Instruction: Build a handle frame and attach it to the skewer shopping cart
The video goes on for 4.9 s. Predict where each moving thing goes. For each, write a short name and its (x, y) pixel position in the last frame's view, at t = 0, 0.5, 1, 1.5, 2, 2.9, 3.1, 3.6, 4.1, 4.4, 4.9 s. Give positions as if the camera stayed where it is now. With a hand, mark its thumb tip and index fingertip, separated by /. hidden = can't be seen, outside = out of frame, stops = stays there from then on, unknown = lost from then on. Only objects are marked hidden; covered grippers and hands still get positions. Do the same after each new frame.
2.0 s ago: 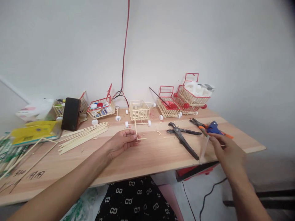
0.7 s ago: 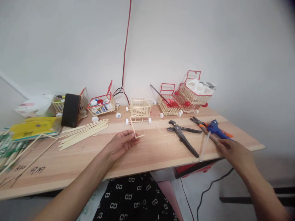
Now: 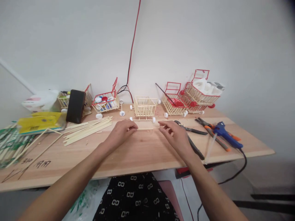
U-shaped wooden skewer handle frame: (146, 129) (143, 132) (142, 130) (147, 106) (146, 89) stops
left hand: (136, 129)/(139, 132) (136, 135)/(140, 132) (131, 136)/(132, 137) (137, 109)/(136, 110) (137, 95)/(137, 95) (139, 97)/(137, 97) stops
right hand: (162, 129)/(159, 124) (153, 134)/(152, 132) (153, 133)/(153, 135) (158, 108)/(158, 111) (158, 93)/(158, 96) (157, 97)/(156, 97) stops

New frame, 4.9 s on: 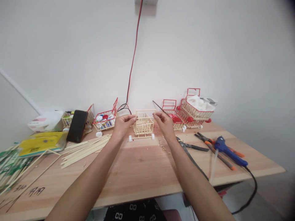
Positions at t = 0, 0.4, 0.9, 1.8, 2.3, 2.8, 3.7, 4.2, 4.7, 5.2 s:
U-shaped wooden skewer handle frame: (145, 110) (144, 111) (144, 109) (150, 149) (149, 153) (149, 157) (148, 157) (148, 154) stops
left hand: (138, 118)/(137, 117) (138, 118)/(137, 118) (135, 116)/(134, 114) (140, 141)/(140, 145) (142, 141)/(141, 146) (143, 145)/(143, 150) (142, 148)/(141, 153) (141, 147)/(140, 150) stops
right hand: (155, 116)/(153, 115) (155, 115)/(153, 116) (156, 115)/(154, 115) (168, 152)/(163, 151) (167, 159)/(161, 158) (164, 158)/(162, 149) (156, 161)/(155, 169) (155, 161)/(155, 168) (156, 161)/(156, 169) (158, 158)/(155, 165)

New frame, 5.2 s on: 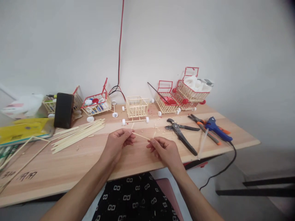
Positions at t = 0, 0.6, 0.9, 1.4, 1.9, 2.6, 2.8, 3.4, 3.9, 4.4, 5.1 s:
U-shaped wooden skewer handle frame: (142, 136) (145, 135) (144, 137) (145, 138) (145, 139) (144, 137) (144, 137) (145, 138) (146, 139) (146, 140) (148, 147)
left hand: (134, 131)/(133, 133) (133, 130)/(137, 134) (135, 134)/(137, 135) (134, 136)/(136, 136) (137, 136)/(136, 141) (136, 136)/(135, 140) (136, 136)/(135, 141) (136, 136)/(136, 141) (137, 138)/(135, 140) (137, 139)/(135, 143) (135, 146)/(134, 145)
right hand: (151, 139)/(149, 145) (154, 137)/(152, 144) (153, 138)/(152, 146) (154, 138)/(153, 145) (155, 138)/(154, 146) (155, 135)/(153, 143) (155, 136)/(154, 144) (156, 135)/(155, 143) (156, 136)/(157, 144) (156, 136)/(157, 145) (164, 149)/(160, 147)

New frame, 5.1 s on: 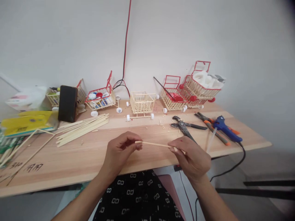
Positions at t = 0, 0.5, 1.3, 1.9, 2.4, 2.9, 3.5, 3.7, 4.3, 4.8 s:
U-shaped wooden skewer handle frame: (155, 144) (153, 148) (149, 141) (150, 141) (152, 141) (145, 138) (150, 125) (150, 127) (145, 126) (140, 124)
blue hot glue gun: (223, 126) (223, 126) (223, 126) (223, 126) (223, 126) (223, 126) (233, 124) (272, 115) (190, 82) (155, 83)
left hand: (141, 143)/(141, 142) (138, 145)/(139, 148) (139, 141)/(138, 144) (141, 141)/(140, 139) (142, 138)/(141, 139) (136, 131)/(135, 135) (140, 117)/(139, 121) (142, 118)/(140, 123) (137, 119)/(136, 125) (134, 118)/(133, 125)
right hand: (172, 148)/(168, 145) (171, 151)/(166, 148) (161, 141)/(159, 139) (163, 137)/(160, 142) (168, 138)/(164, 138) (229, 130)/(229, 130) (232, 129)/(242, 131) (254, 125)/(270, 127) (188, 95)/(183, 98) (159, 91)/(162, 104)

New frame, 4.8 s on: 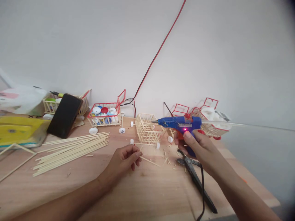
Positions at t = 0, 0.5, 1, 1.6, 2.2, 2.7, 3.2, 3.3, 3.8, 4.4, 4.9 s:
blue hot glue gun: (183, 125) (176, 126) (176, 125) (174, 125) (175, 125) (175, 125) (175, 126) (175, 126) (175, 126) (181, 125) (204, 122)
right hand: (182, 132)/(180, 144) (176, 131)/(175, 142) (175, 132)/(174, 142) (174, 132)/(177, 143) (174, 133)/(178, 145) (174, 133)/(179, 146) (174, 133)/(181, 147) (174, 133)/(181, 146) (174, 133)/(182, 147) (181, 130)/(179, 141) (202, 127)/(194, 136)

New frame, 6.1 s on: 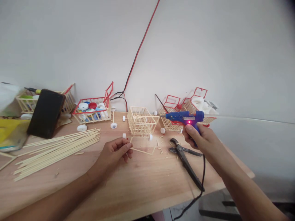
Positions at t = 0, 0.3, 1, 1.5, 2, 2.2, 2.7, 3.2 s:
blue hot glue gun: (187, 118) (187, 118) (188, 118) (204, 110) (173, 115) (168, 115) (164, 115) (164, 114)
right hand: (185, 125)/(188, 138) (184, 124)/(190, 139) (185, 125)/(192, 139) (203, 116)/(193, 123) (171, 123)/(171, 135) (167, 123)/(170, 136) (163, 123)/(171, 136) (162, 122)/(171, 135)

